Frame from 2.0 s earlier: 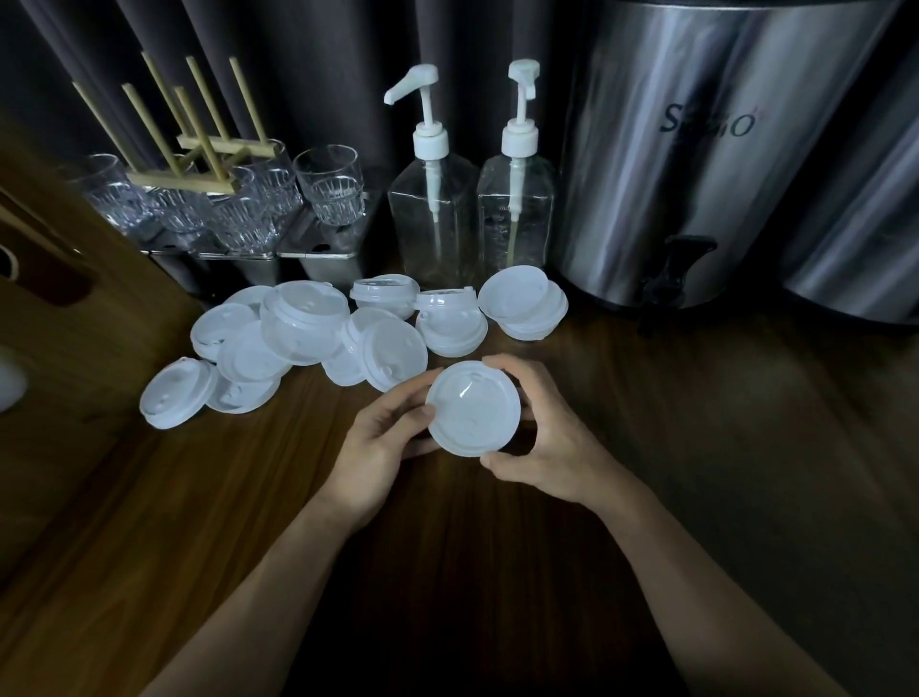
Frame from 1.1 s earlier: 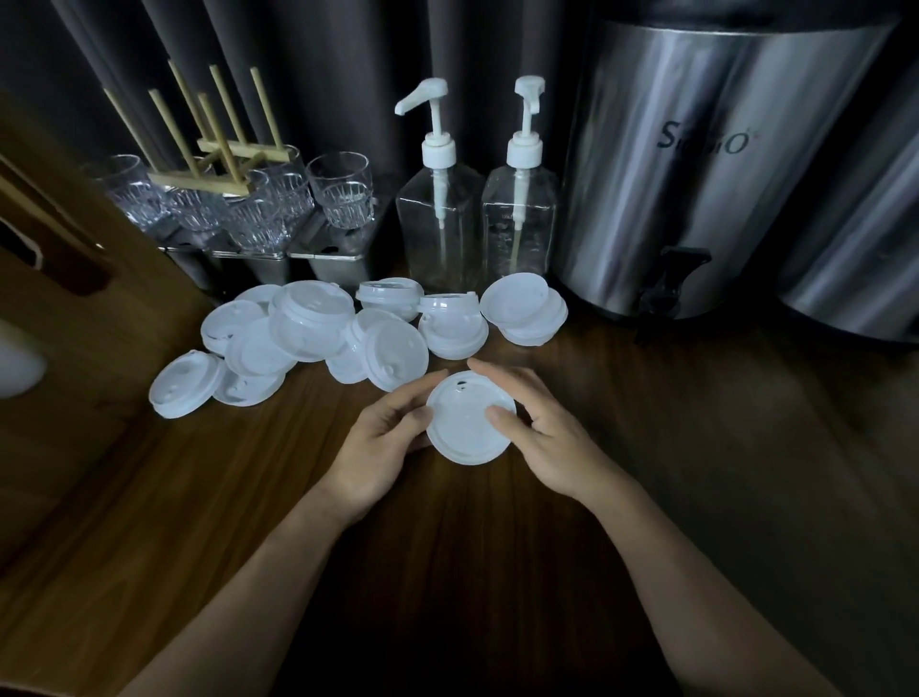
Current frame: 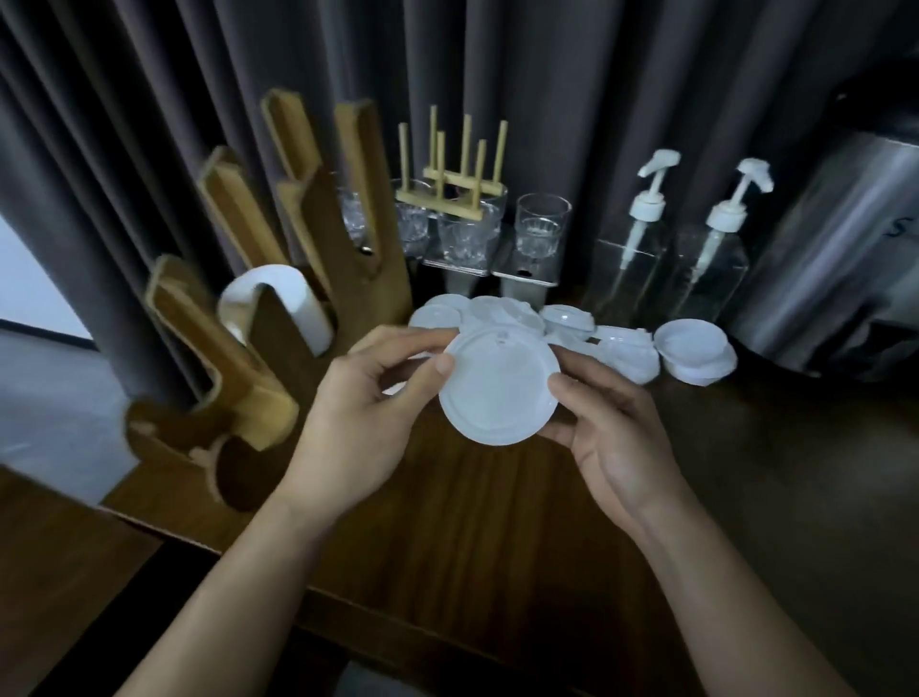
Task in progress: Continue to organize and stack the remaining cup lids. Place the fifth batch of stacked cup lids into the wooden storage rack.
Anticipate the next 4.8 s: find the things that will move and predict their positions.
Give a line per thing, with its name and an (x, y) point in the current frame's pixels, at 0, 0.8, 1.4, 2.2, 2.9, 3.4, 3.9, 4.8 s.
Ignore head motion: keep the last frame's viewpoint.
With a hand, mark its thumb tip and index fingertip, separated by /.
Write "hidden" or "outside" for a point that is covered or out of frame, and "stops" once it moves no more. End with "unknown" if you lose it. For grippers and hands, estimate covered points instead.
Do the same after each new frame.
stack of white cup lids: (498, 384) (164, 217) (228, 254) (249, 279) (253, 283) (253, 283) (253, 283) hidden
left hand: (446, 353)/(457, 332) (108, 183)/(133, 183) (202, 221)/(214, 229) (225, 260)/(241, 270) (206, 234)/(222, 254) (274, 196)/(288, 204) (545, 341)/(562, 339) (572, 415)/(571, 379)
right hand: (550, 380)/(532, 349) (247, 223)/(245, 223) (280, 245)/(278, 276) (289, 269)/(292, 283) (297, 270)/(301, 283) (389, 231)/(385, 229) (601, 339)/(590, 340) (584, 419)/(607, 383)

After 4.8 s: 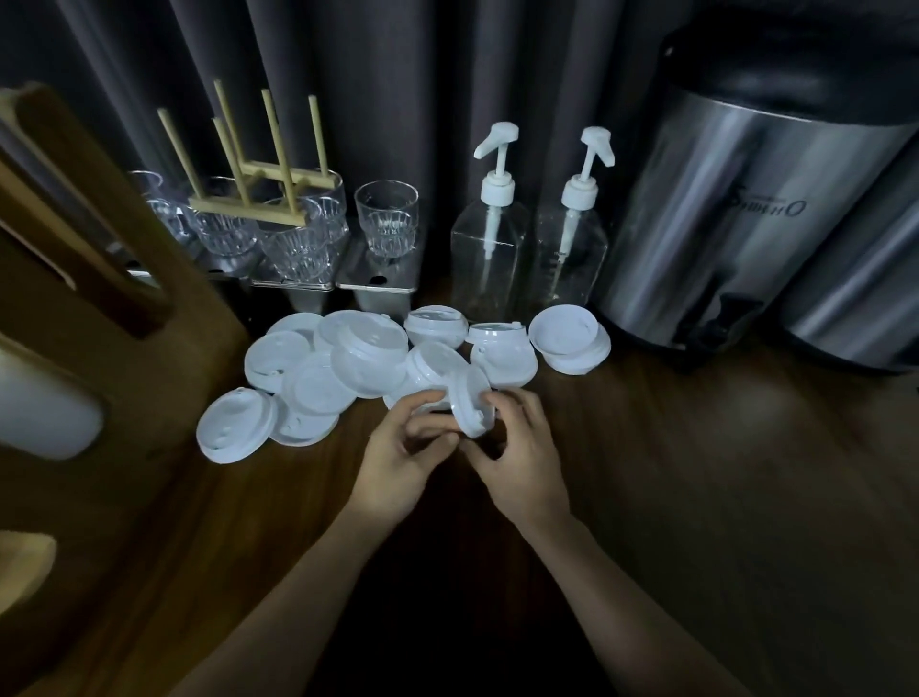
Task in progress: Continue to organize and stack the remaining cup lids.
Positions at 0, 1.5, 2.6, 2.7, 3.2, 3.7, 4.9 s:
white cup lid stack: (470, 400) (409, 426) (430, 433) (427, 432) (436, 437) (447, 447) (441, 455)
white cup lid: (434, 368) (446, 373) (478, 416) (472, 424) (459, 440) (448, 447) (442, 455)
left hand: (447, 445)/(442, 403) (384, 413)/(392, 406) (407, 428)/(408, 401) (408, 429)/(409, 400) (411, 432)/(419, 412) (417, 434)/(426, 410) (415, 456)/(420, 419)
right hand: (463, 444)/(482, 398) (450, 417)/(460, 370) (502, 405)/(500, 406) (494, 409)/(495, 414) (481, 418)/(482, 418) (474, 423)/(476, 427) (464, 427)/(458, 415)

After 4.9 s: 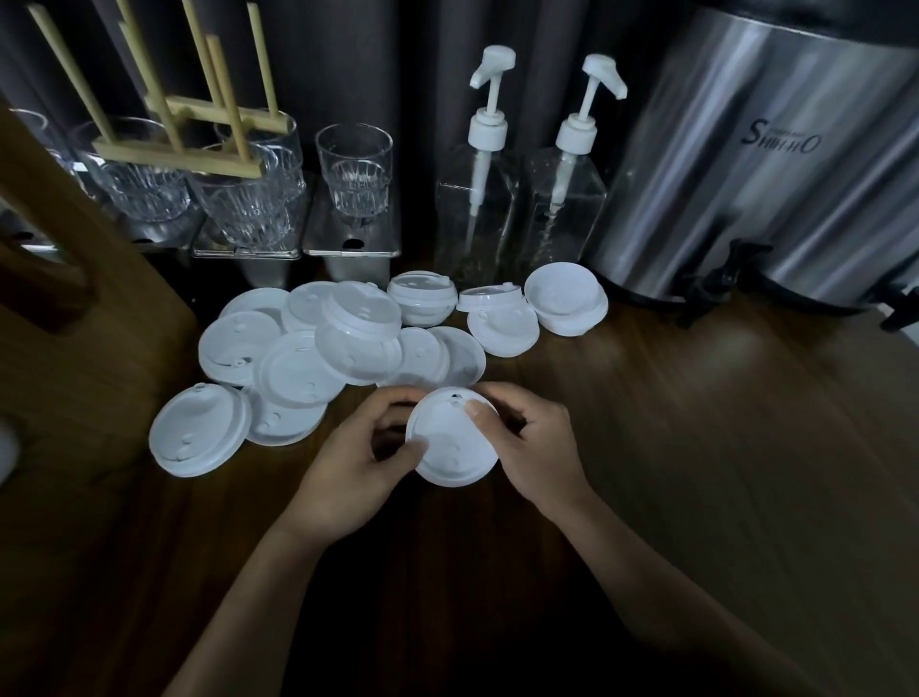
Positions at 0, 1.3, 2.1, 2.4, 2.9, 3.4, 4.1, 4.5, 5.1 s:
white cup lid stack: (452, 437) (431, 410) (452, 408) (447, 404) (464, 419) (468, 423) (466, 422) (472, 413) (488, 400)
white cup lid: (452, 437) (431, 410) (452, 408) (441, 404) hidden hidden hidden hidden hidden
white cup lid: (416, 358) (416, 358) (546, 391) (497, 408) (474, 419) (470, 424) (467, 422) (473, 413) (490, 400)
white cup lid: (362, 310) (362, 310) (362, 310) (362, 310) (362, 310) (362, 310) (362, 310) (364, 319) (385, 306)
left hand: (426, 442)/(428, 400) (384, 396)/(400, 381) (410, 409)/(422, 379) (417, 413)/(425, 374) (430, 424)/(439, 380) (434, 426)/(443, 381) (429, 418)/(444, 387) (380, 338)/(372, 318) (404, 330)/(395, 295)
right hand: (476, 404)/(467, 390) (487, 410)/(486, 393) (517, 426)/(553, 390) (472, 451)/(506, 373) (444, 468)/(481, 372) (438, 478)/(477, 374) (441, 470)/(476, 370) (444, 463)/(490, 362) (456, 442)/(510, 351)

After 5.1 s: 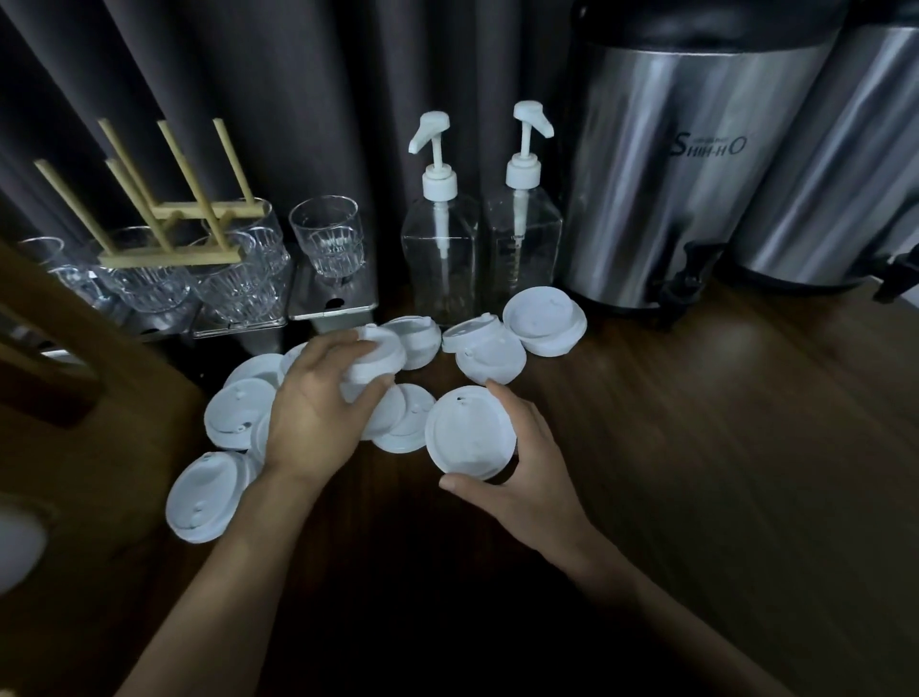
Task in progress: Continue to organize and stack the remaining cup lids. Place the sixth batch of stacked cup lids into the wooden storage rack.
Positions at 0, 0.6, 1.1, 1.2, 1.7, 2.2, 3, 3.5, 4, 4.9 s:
white cup lid stack: (470, 433) (491, 416) (478, 432) (476, 433) (476, 429) (471, 432) (466, 453) (345, 498) outside outside
white cup lid: (470, 433) (493, 418) (478, 433) (476, 435) (474, 430) (471, 433) hidden hidden hidden hidden
white cup lid: (370, 355) (436, 399) (447, 397) (445, 397) (444, 407) (445, 421) hidden hidden hidden hidden
left hand: (385, 377)/(373, 346) (402, 407)/(427, 382) (421, 439)/(427, 408) (426, 440)/(423, 396) (424, 437)/(443, 412) (431, 440)/(445, 401) (425, 454)/(434, 421) (244, 509)/(260, 471) outside outside
right hand: (444, 478)/(486, 382) (473, 460)/(511, 376) (456, 479)/(500, 388) (457, 476)/(492, 390) (458, 477)/(492, 378) (458, 484)/(488, 380) (506, 423)/(488, 405) (415, 451)/(387, 424) outside outside

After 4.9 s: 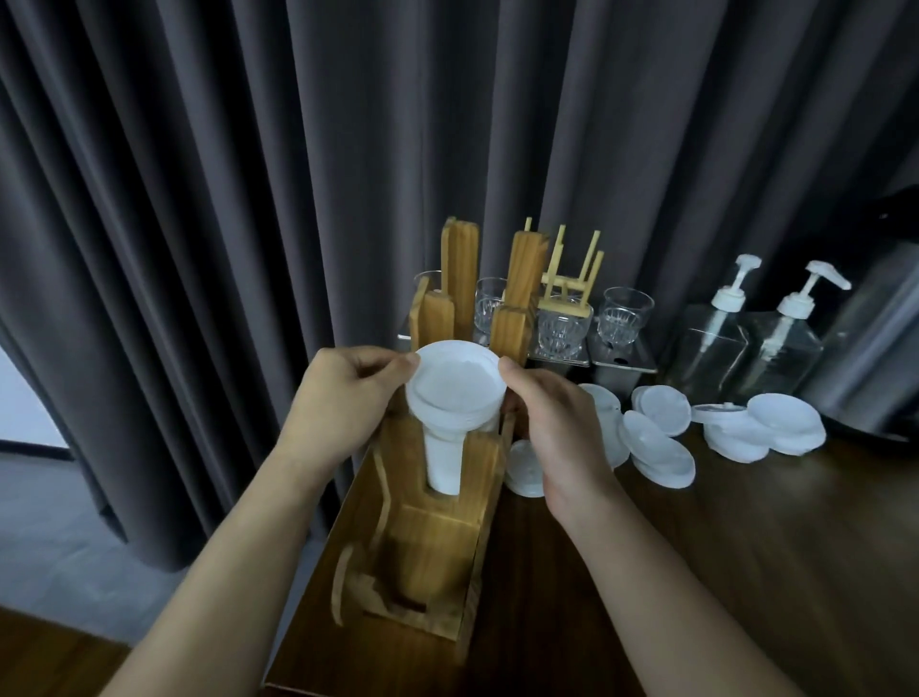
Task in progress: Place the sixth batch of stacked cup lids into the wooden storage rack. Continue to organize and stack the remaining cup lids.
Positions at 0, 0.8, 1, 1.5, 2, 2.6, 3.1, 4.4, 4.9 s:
white cup lid: (719, 412) (719, 412) (719, 412) (719, 412) (719, 412) (719, 412) (721, 415) (734, 483) (720, 487)
white cup lid: (737, 437) (737, 437) (737, 437) (737, 437) (737, 437) (737, 437) (737, 437) (737, 437) (754, 462)
left hand: (409, 349)/(424, 357) (419, 358)/(429, 377) (418, 367)/(426, 368) (441, 336)/(441, 330) (669, 385)/(674, 380) (717, 490)/(711, 476) (725, 479)/(723, 464) (726, 500)/(719, 468) (719, 489)/(708, 463)
right hand: (505, 358)/(496, 386) (499, 367)/(496, 390) (500, 367)/(498, 388) (531, 360)/(522, 373) (697, 385)/(691, 385) (780, 478)/(777, 466) (728, 444)/(734, 412) (791, 473)/(769, 469) (764, 485)/(779, 453)

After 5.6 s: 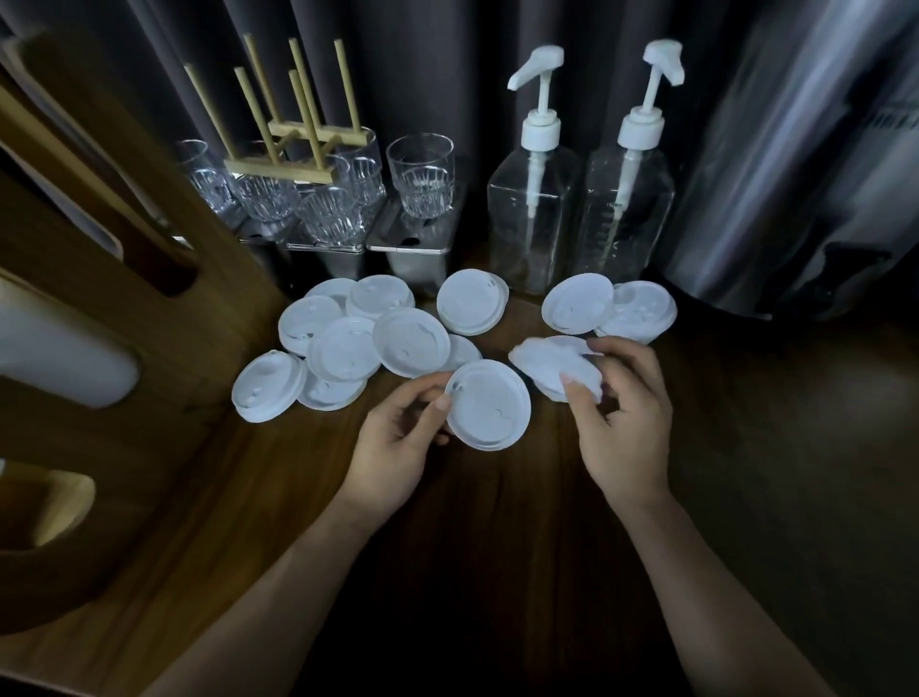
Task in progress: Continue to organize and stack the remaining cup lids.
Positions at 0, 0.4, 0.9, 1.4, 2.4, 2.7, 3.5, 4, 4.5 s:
white cup lid: (485, 405) (481, 412) (496, 425) (497, 436) (488, 420) (487, 417) (479, 424) (496, 416) (487, 416)
white cup lid: (556, 368) (505, 420) (495, 427) (495, 439) (485, 421) (484, 419) hidden hidden hidden
white cup lid: hidden (568, 364) (568, 364) (568, 364) (565, 368) (554, 373) (494, 394) (497, 412) (487, 412)
left hand: (447, 397)/(455, 374) (445, 400)/(455, 385) (445, 400)/(462, 391) (463, 429)/(472, 393) (453, 403)/(466, 383) (451, 403)/(463, 383) (446, 394)/(458, 370) (474, 433)/(471, 380) (446, 396)/(458, 378)
right hand: (574, 376)/(578, 362) (515, 407)/(526, 378) (510, 411)/(518, 383) (514, 407)/(505, 369) (563, 416)/(576, 374) (571, 414)/(573, 384) (494, 445)/(506, 446) (470, 463)/(491, 401) (483, 462)/(504, 368)

